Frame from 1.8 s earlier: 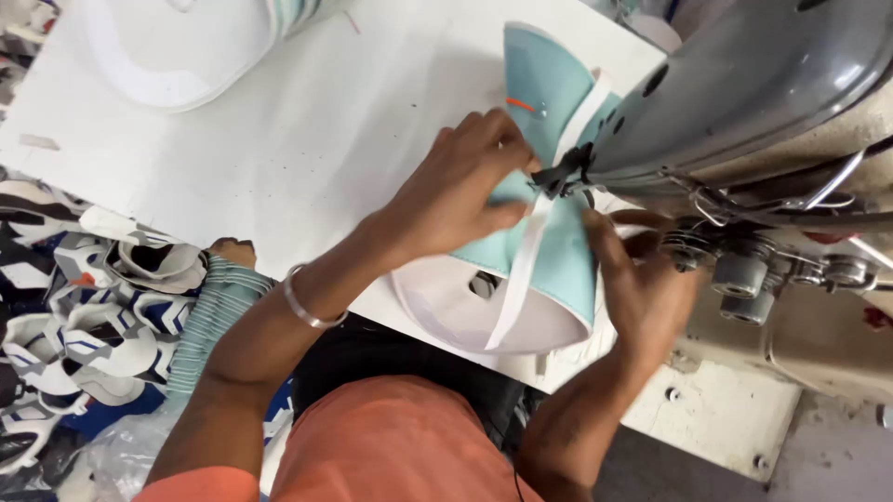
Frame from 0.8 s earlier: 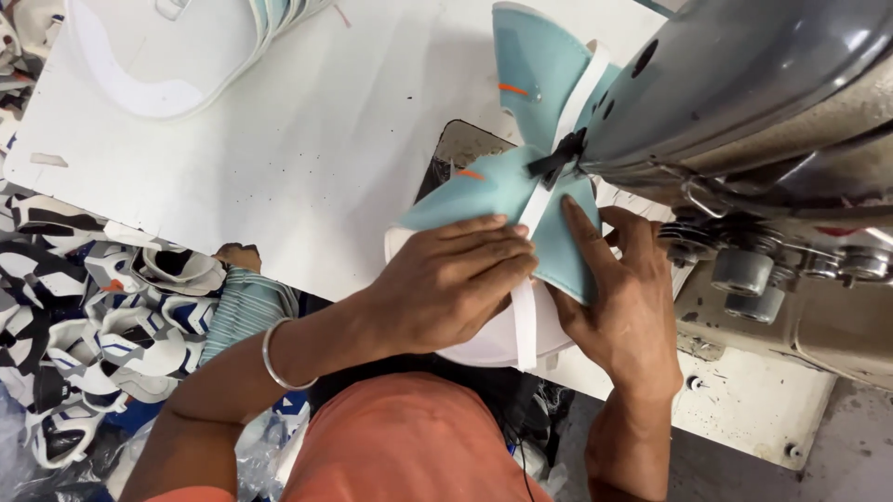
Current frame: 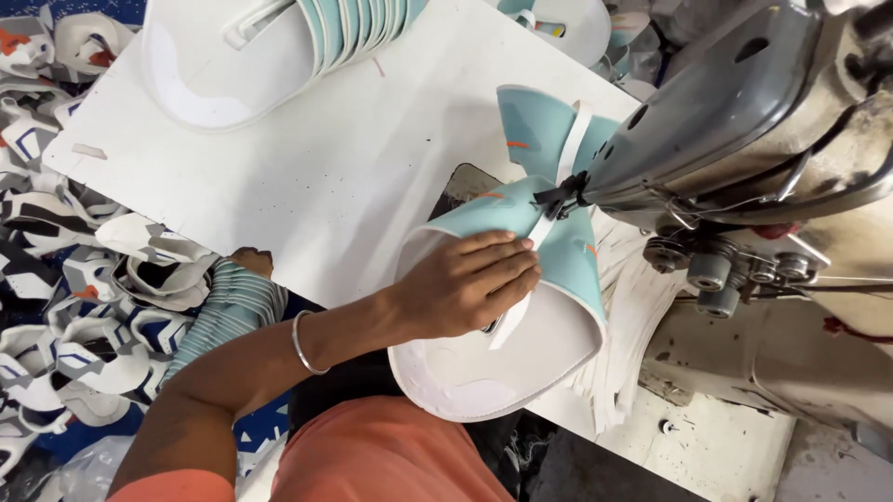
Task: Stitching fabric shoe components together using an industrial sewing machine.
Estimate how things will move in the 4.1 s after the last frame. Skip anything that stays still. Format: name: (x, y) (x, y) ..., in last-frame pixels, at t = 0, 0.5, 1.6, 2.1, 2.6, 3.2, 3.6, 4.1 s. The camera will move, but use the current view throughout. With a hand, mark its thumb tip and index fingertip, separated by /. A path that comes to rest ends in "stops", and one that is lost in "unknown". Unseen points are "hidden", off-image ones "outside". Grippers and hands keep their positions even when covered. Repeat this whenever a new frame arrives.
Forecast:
teal and white shoe upper: (547, 132) (547, 132) (429, 160) (432, 156) (444, 150) outside (554, 22) hidden
teal and white shoe upper: (509, 286) (507, 288) (603, 287) (603, 287) (603, 287) (603, 287) (571, 256) (574, 253)
black scissors: hidden hidden (450, 287) (499, 332) (495, 328) (457, 276) (446, 270) (446, 270)
white fabric strip: (525, 279) (536, 231) hidden hidden hidden (592, 223) (581, 214) (584, 215)
left hand: (519, 285)/(532, 270) (509, 297)/(531, 268) (446, 201)/(423, 194) (444, 202)/(429, 197) (453, 190)/(432, 188) (504, 154)/(475, 84) (527, 210)/(550, 182) (532, 203)/(557, 174)

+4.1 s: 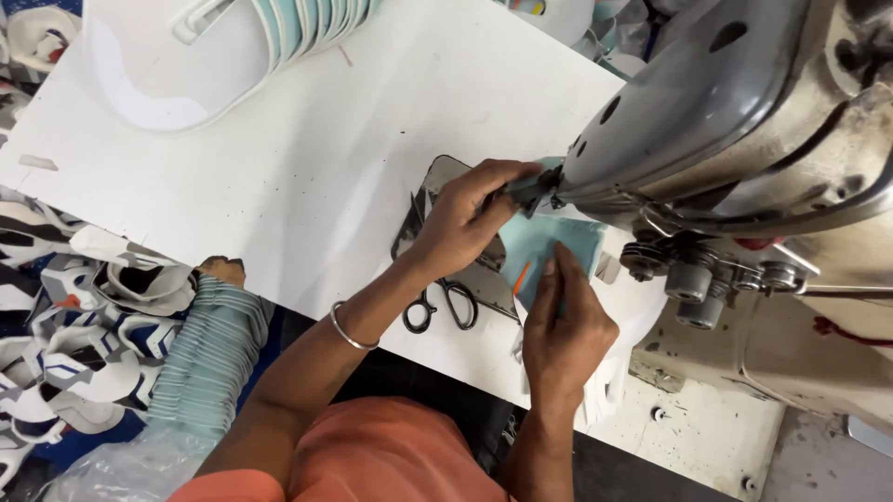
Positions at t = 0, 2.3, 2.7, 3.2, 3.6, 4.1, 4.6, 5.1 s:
teal and white shoe upper: (558, 254) (522, 157) stops
teal and white shoe upper: hidden hidden (177, 63) (194, 77) (277, 231) (299, 266) (380, 347) (459, 354)
white fabric strip: (565, 215) (550, 161) stops
white fabric strip: hidden hidden hidden hidden hidden (585, 341) (582, 384) (456, 362)
right hand: (553, 265)/(559, 247) (556, 259)/(582, 246) (585, 275)/(598, 264) (579, 265)/(596, 266) (563, 282)/(579, 284) (641, 307)/(639, 316) (593, 381)/(592, 378) (470, 351)/(469, 346)

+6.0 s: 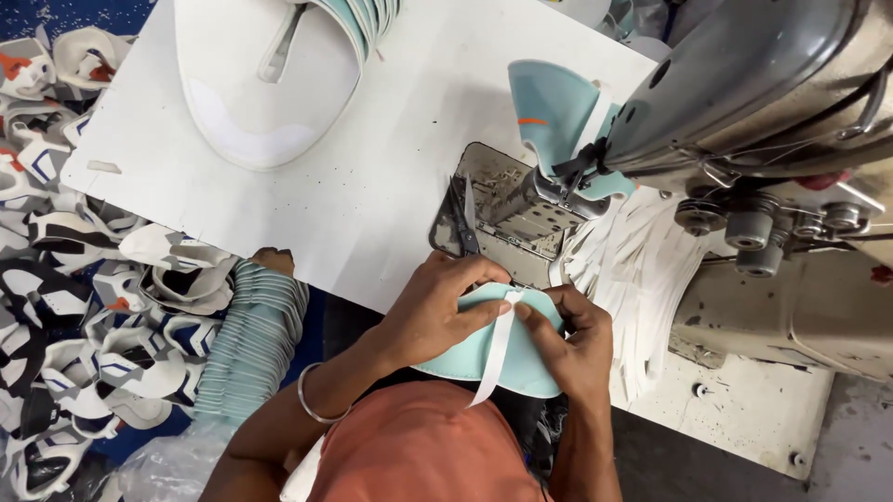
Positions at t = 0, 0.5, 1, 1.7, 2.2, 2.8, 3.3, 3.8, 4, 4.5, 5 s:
teal and white shoe upper: (561, 123) (561, 123) (561, 123) (561, 123) (561, 123) (561, 123) (561, 123) (561, 123) (561, 123) (598, 106) (476, 130)
teal and white shoe upper: (495, 342) (496, 339) (514, 285) (515, 259) (540, 270) (522, 248) (518, 252) (523, 262) (523, 256) (651, 269) (651, 269)
white fabric strip: (593, 120) (593, 120) (593, 120) (593, 120) (593, 120) (593, 120) (593, 120) (593, 120) (593, 120) (605, 115) (495, 166)
white fabric strip: (497, 349) (495, 349) (522, 287) (527, 266) (554, 267) (558, 276) (567, 256) (551, 267) (551, 269) (630, 195) (630, 195)
left hand: (509, 307)/(504, 280) (511, 297)/(504, 280) (536, 239)/(537, 221) (542, 202)/(536, 181) (520, 305)/(560, 251) (545, 293)/(552, 267) (551, 269)/(563, 242) (543, 277)/(558, 256) (545, 276)/(559, 254) (605, 64)/outside (479, 169)/(458, 158)
right hand: (523, 310)/(529, 305) (523, 299)/(527, 306) (550, 236)/(583, 227) (561, 202)/(603, 192) (573, 307)/(608, 222) (565, 297)/(586, 210) (569, 271)/(590, 192) unknown

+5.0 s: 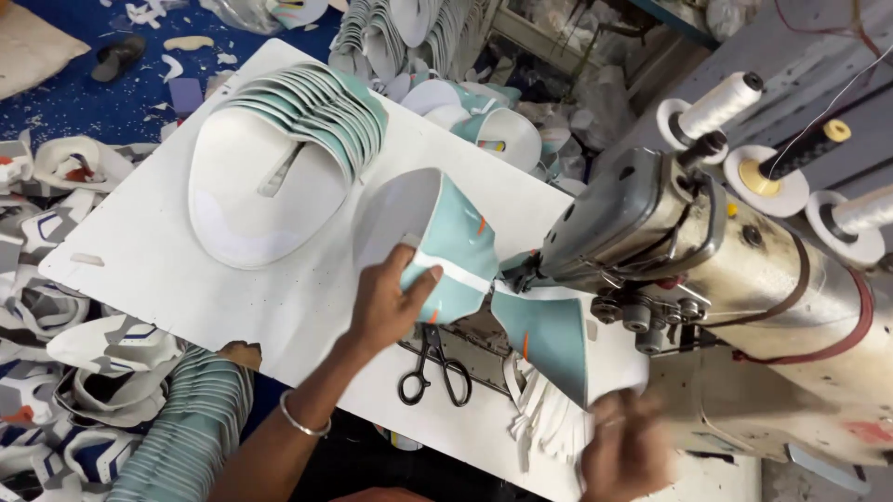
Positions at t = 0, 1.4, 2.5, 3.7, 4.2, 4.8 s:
teal and white shoe upper: (561, 342) (561, 342) (527, 314) (492, 245) stops
teal and white shoe upper: hidden hidden (284, 196) (284, 196) (268, 185) (319, 339)
black scissors: (431, 349) (486, 374) (418, 316) stops
white fabric strip: (449, 271) (475, 277) hidden hidden hidden hidden
white fabric strip: (541, 287) (541, 287) (533, 286) (516, 244) stops
left hand: (438, 271)/(422, 263) (448, 280)/(436, 277) (490, 280)/(504, 259) (488, 318)/(496, 278) (300, 256)/(282, 199) (302, 298)/(262, 276)
right hand: (610, 415)/(619, 401) (504, 398)/(468, 361) (530, 330)/(534, 314) (512, 346)/(531, 300) (549, 332)/(557, 338) (593, 361)/(592, 365)

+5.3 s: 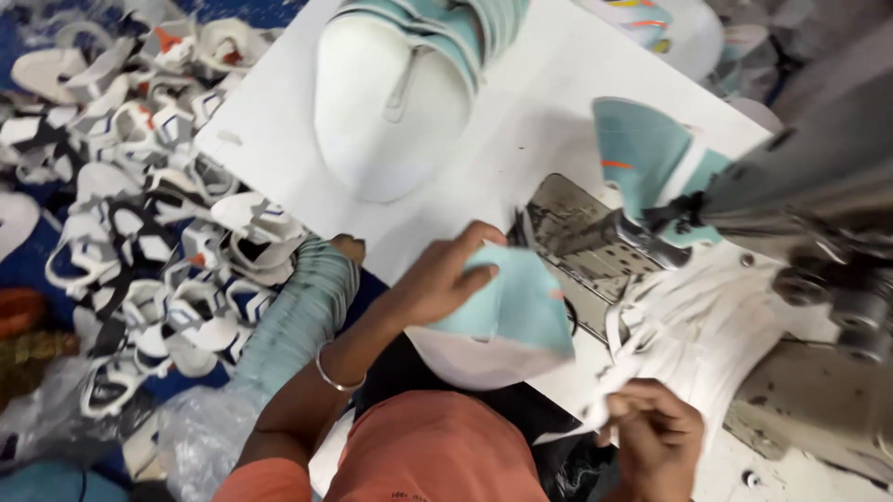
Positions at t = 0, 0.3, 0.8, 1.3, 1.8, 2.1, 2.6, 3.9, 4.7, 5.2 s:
teal and white shoe upper: (653, 165) (653, 165) (653, 165) (653, 165) (653, 165) (653, 165) (653, 165) (653, 165) (653, 165) (725, 156)
teal and white shoe upper: (495, 318) (548, 339) (551, 350) (555, 360) (558, 353) (591, 307) (593, 284) (606, 268) (615, 299) (717, 281)
white fabric strip: (682, 170) (682, 170) (682, 170) (682, 170) (682, 170) (682, 170) (682, 170) (682, 170) (682, 170) (729, 161)
white fabric strip: (593, 416) (540, 332) (535, 364) (544, 379) (549, 370) (586, 324) (587, 309) (624, 319) (640, 314) (682, 242)
left hand: (497, 268)/(498, 239) (540, 310)/(554, 289) (557, 325)/(563, 270) (573, 330)/(569, 308) (577, 318)/(581, 293) (619, 260)/(622, 246) (627, 234)/(626, 213) (614, 306)/(626, 288) (622, 294)/(635, 283) (735, 162)/(696, 157)
right hand: (615, 399)/(613, 389) (549, 339)/(541, 339) (586, 340)/(589, 326) (582, 336)/(584, 337) (590, 323)/(586, 330) (632, 259)/(663, 262) (641, 235)/(675, 240) (635, 323)/(675, 244) outside unknown

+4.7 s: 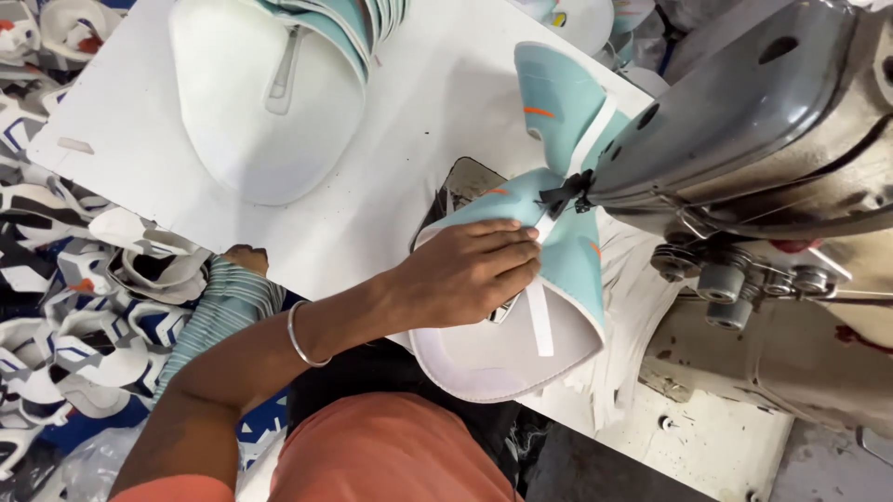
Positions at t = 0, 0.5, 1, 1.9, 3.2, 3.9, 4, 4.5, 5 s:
teal and white shoe upper: (565, 106) (596, 140) (437, 164) (405, 175) (493, 100) stops
teal and white shoe upper: (513, 279) (599, 253) (599, 253) (599, 253) (571, 253) (559, 245) (561, 245) (556, 164) (553, 140)
black scissors: (430, 234) (430, 234) (430, 234) (490, 376) (459, 285) stops
white fabric strip: (592, 134) (599, 143) (473, 200) (453, 202) (546, 114) (546, 114) (546, 114) hidden hidden
white fabric strip: (537, 290) (568, 218) (568, 218) (568, 218) (597, 222) (603, 227) (606, 226) (550, 231) (588, 155)
left hand: (516, 275)/(527, 264) (601, 142)/(570, 138) (455, 184)/(435, 157) (437, 197)/(418, 193) (544, 207)/(569, 173) (534, 199)/(571, 160) (534, 196)/(575, 168) (538, 243)/(536, 209) (472, 222)/(470, 167)

